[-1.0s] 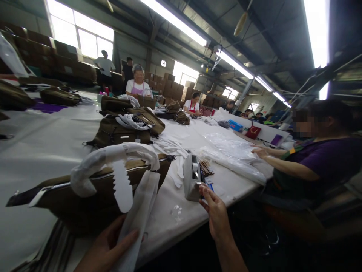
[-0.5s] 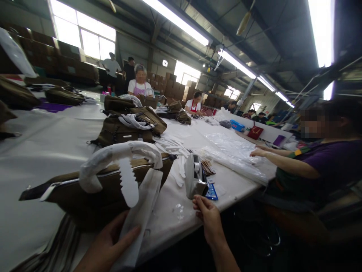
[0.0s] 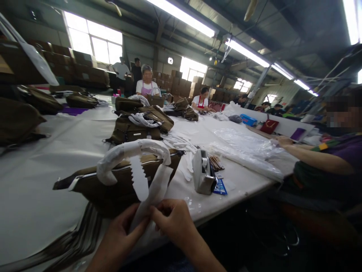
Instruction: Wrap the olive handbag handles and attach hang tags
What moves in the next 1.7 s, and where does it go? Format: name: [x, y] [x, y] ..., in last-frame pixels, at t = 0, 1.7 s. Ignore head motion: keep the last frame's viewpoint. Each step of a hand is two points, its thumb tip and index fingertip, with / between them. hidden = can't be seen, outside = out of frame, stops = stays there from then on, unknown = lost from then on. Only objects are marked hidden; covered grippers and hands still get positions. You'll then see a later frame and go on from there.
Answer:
right hand: [150, 207]/[152, 221] [197, 191]/[193, 188]

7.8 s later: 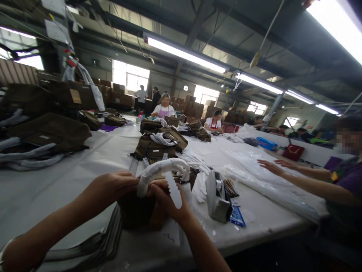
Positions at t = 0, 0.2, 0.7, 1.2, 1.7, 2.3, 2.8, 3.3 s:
brown paper hang tag: [158, 215] [159, 225] hidden hidden hidden [156, 213] stops
left hand: [137, 184]/[141, 186] [126, 184]/[128, 183] [136, 195]/[134, 197] [138, 203]/[144, 203] [149, 201]/[150, 194] [151, 202]/[153, 201] [147, 202]/[150, 201] [145, 203]/[148, 204]
right hand: [153, 185]/[148, 191] [155, 204]/[152, 192] [171, 205]/[169, 197] [152, 213]/[153, 203] [157, 204]/[153, 207] [156, 203]/[158, 202] [155, 203]/[158, 201] [157, 202]/[152, 204]

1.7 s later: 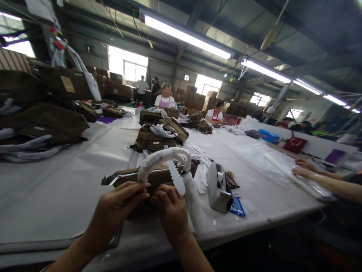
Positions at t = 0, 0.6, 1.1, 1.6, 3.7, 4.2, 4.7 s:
olive handbag with wrapped handles: [152, 186] [151, 187] [153, 186] [153, 187] [158, 198] [188, 168] [211, 146]
left hand: [149, 195]/[151, 187] [152, 195]/[154, 194] [147, 195]/[151, 194] [145, 196]/[148, 197] [158, 184]/[158, 176] unknown
right hand: [157, 197]/[153, 200] [156, 196]/[159, 195] [156, 195]/[158, 193] [157, 195]/[152, 197] [182, 185]/[179, 174] unknown

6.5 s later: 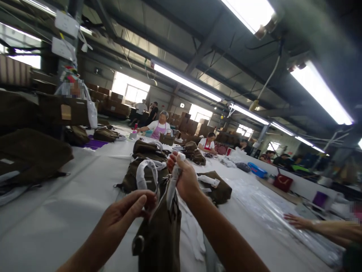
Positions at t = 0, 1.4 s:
olive handbag with wrapped handles: [161, 234] outside
right hand: [177, 153]/[174, 153] outside/[190, 256]

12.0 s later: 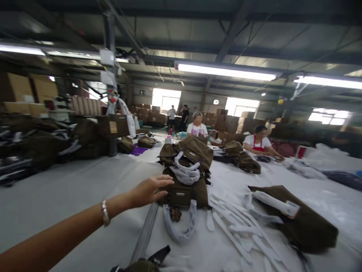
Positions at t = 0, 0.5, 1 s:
left hand: [165, 191]/[173, 182] outside/[65, 258] [45, 270]/[57, 262]

